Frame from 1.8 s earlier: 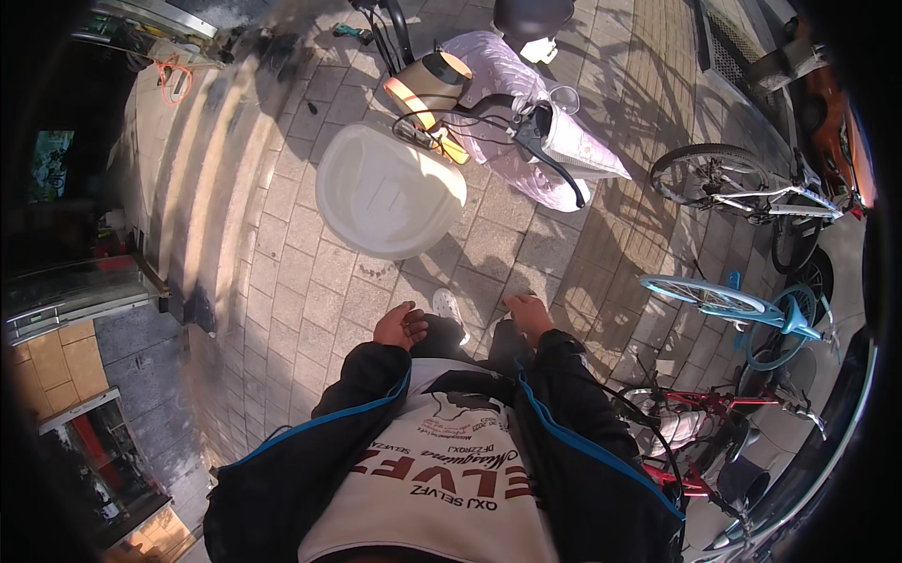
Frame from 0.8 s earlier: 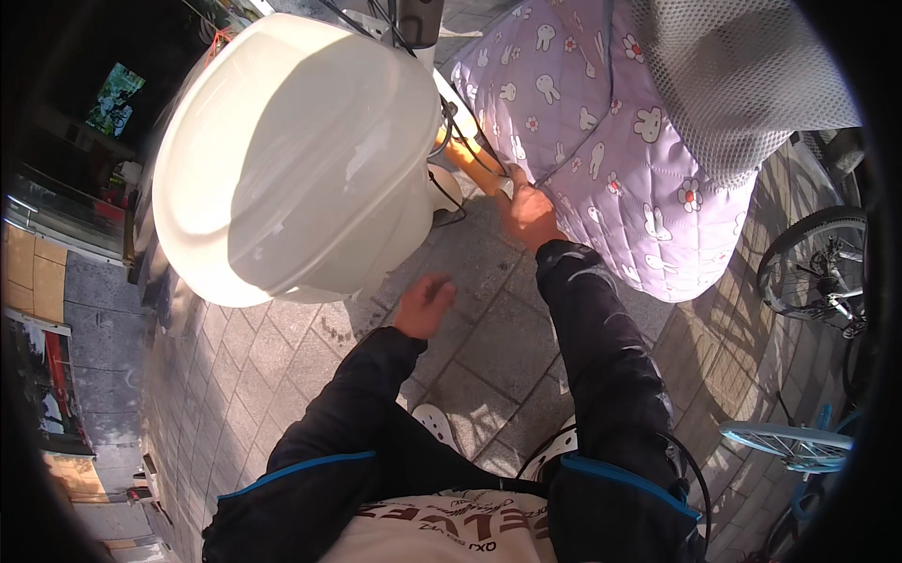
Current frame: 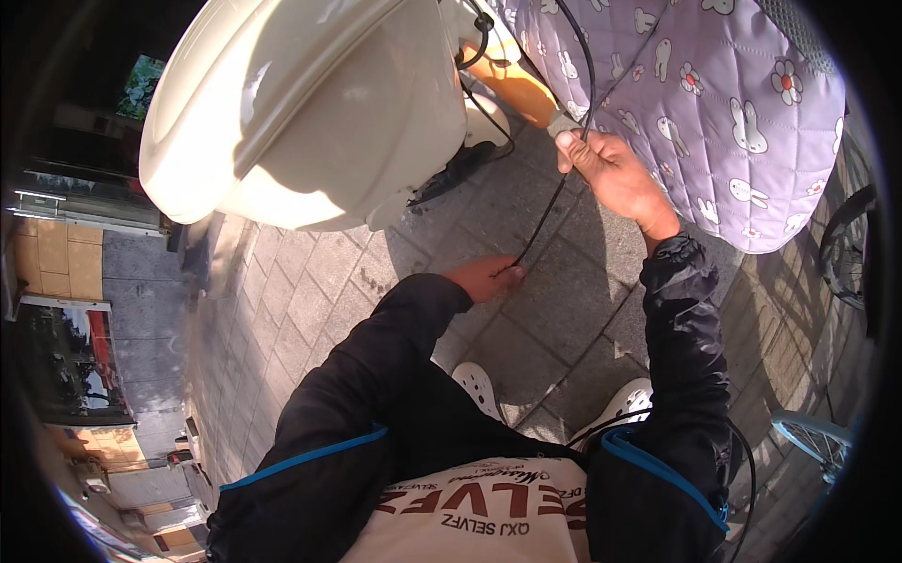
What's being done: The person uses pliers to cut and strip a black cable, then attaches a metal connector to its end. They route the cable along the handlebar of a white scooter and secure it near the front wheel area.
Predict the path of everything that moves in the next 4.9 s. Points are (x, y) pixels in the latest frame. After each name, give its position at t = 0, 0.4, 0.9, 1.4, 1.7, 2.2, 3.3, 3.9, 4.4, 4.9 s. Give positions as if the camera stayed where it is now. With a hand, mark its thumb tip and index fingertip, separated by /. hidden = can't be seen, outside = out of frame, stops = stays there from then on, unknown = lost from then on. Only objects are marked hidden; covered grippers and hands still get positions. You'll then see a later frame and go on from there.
black brake cable with metal end: (582, 141) (526, 99) (587, 83) (662, 86) (658, 122) (647, 126) hidden (649, 45) outside outside
thin black brake cable: (490, 118) (490, 118) (493, 119) (472, 116) (510, 224) (531, 205) (613, 200) stops
left hand: (517, 278)/(519, 276) (456, 244)/(455, 240) (477, 210)/(479, 205) (474, 247)/(476, 236) (477, 242)/(465, 249) (483, 239)/(469, 255) (541, 191)/(538, 201) (490, 155)/(475, 136) (474, 134)/(469, 123) (470, 134)/(471, 127)
right hand: (560, 136)/(571, 171) (499, 109)/(511, 119) (515, 162)/(515, 155) (493, 152)/(496, 151) (512, 286)/(513, 286) (505, 238)/(506, 234) (553, 174)/(546, 175) (568, 63)/(580, 91) outside outside

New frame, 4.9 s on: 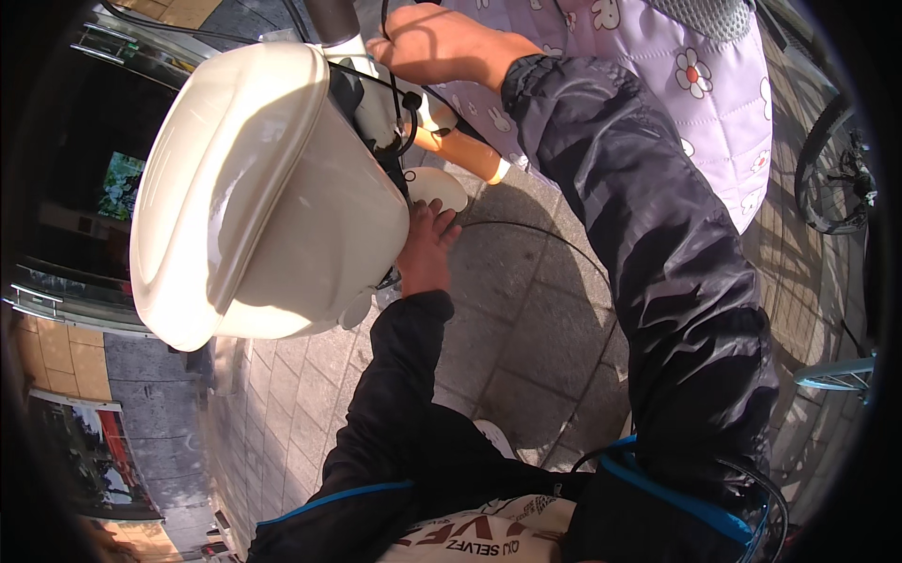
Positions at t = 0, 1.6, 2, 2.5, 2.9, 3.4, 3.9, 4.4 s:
black brake cable with metal end: (390, 63) (381, 50) (411, 80) (420, 75) (439, 67) (433, 45) (300, 27) (289, 25)
left hand: (423, 212)/(425, 203) (412, 200)/(424, 187) (412, 207)/(419, 204) (404, 214)/(414, 212) (419, 247)/(421, 252) (362, 330)/(360, 337) (330, 334)/(341, 325) (334, 337)/(335, 343)
right hand: (373, 45)/(389, 49) (368, 64)/(400, 66) (391, 106)/(423, 113) (395, 117)/(423, 123) (405, 86)/(419, 91) (397, 72)/(420, 78) (353, 72)/(352, 47) (349, 35)/(304, 11)

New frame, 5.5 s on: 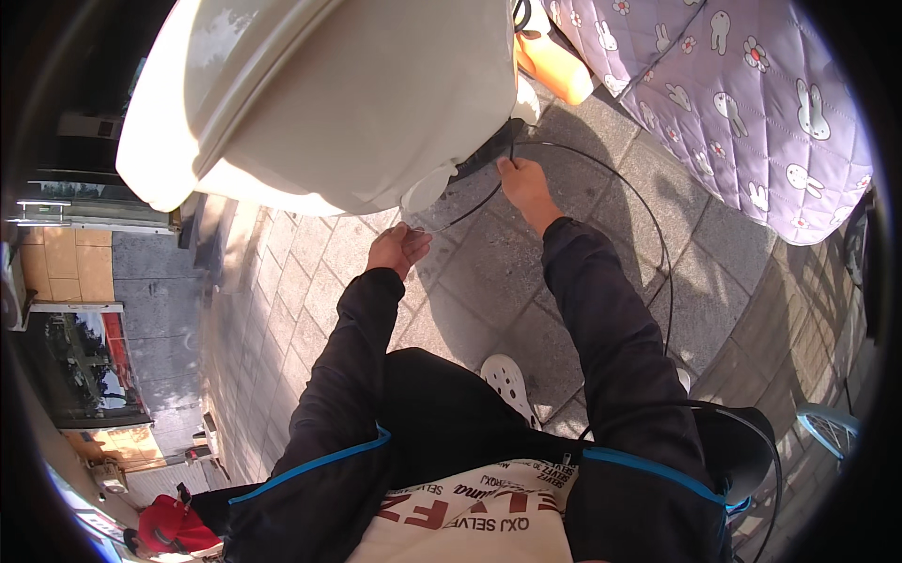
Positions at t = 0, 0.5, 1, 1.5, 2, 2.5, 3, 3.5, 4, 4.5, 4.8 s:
black brake cable with metal end: (486, 201) hidden hidden hidden (454, 188) (480, 168) stops
thin black brake cable: (651, 218) (651, 218) (656, 241) (667, 232) (695, 223) (680, 218) (692, 217) (684, 213) stops
left hand: (399, 228)/(409, 230) (426, 203)/(424, 201) (456, 174)/(458, 172) (426, 198)/(426, 195) (440, 190)/(445, 189) (441, 180)/(447, 181) (439, 176)/(455, 187) (439, 173)/(453, 192) (444, 179)/(449, 183) (435, 177)/(439, 181) (435, 188)/(436, 189)
right hand: (491, 162)/(496, 176) (597, 217)/(604, 218) (669, 291)/(679, 298) (715, 283)/(723, 291) (755, 268)/(768, 278) stops

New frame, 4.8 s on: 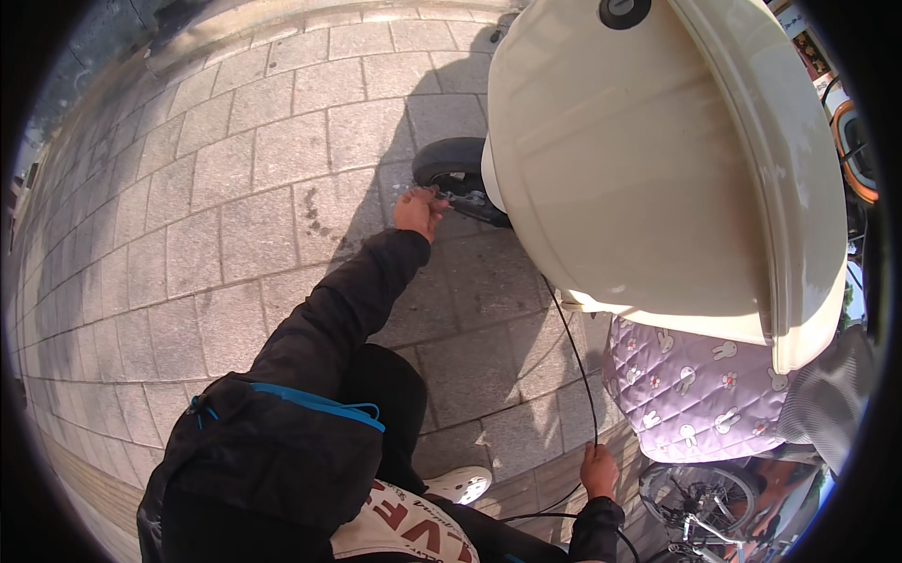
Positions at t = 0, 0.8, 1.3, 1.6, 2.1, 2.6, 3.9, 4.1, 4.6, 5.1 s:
left hand: (430, 190)/(429, 190) (432, 185)/(427, 199) (432, 185)/(433, 192) (423, 192)/(431, 189) (428, 202)/(435, 189) (434, 206)/(435, 187) stops

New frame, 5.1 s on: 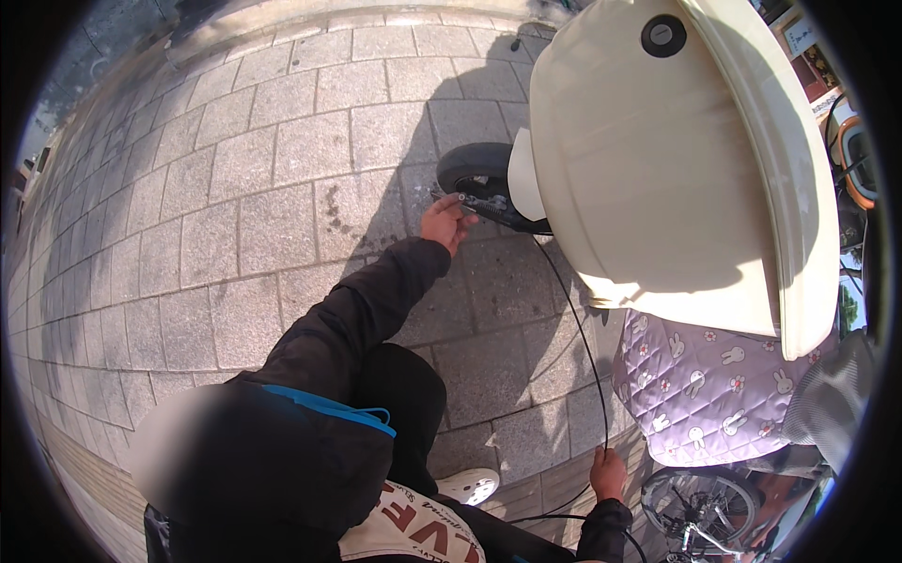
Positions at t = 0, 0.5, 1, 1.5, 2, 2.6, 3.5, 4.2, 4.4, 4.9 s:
black brake cable with metal end: (507, 224) (504, 224) (495, 220) stops
left hand: (460, 210)/(455, 196) (461, 198)/(455, 194) (449, 190)/(452, 208) (470, 191)/(458, 205) (440, 188)/(443, 210) (456, 190)/(450, 217) (448, 188)/(449, 215) (448, 187)/(447, 218) (449, 190)/(445, 199) (448, 189)/(443, 193)

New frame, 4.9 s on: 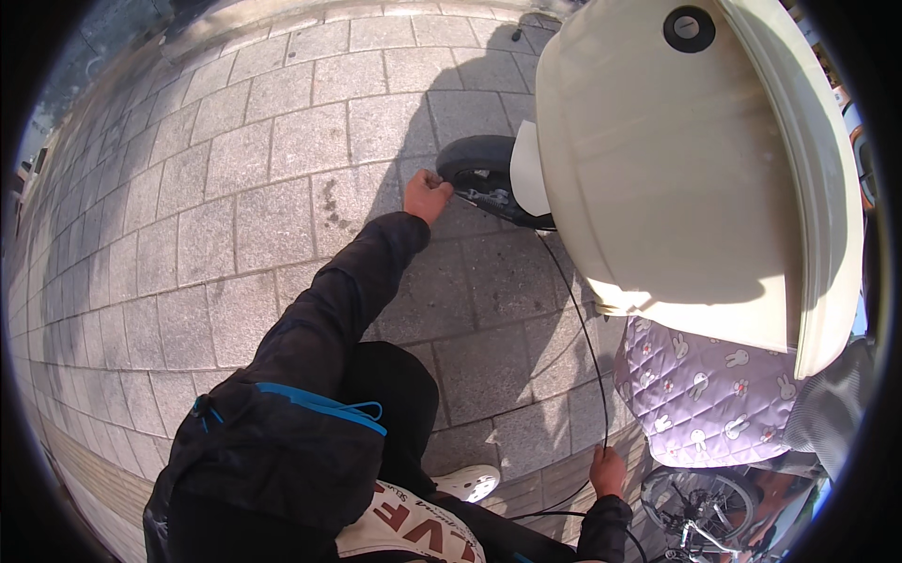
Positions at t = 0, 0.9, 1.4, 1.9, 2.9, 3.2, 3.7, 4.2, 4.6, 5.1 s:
left hand: (447, 182)/(442, 186) (459, 188)/(463, 184) (457, 186)/(459, 183) (458, 186)/(461, 182) (453, 182)/(457, 181) (453, 182)/(457, 183) (450, 178)/(456, 180) (456, 180)/(458, 184) (442, 180)/(439, 194) (451, 190)/(438, 204)

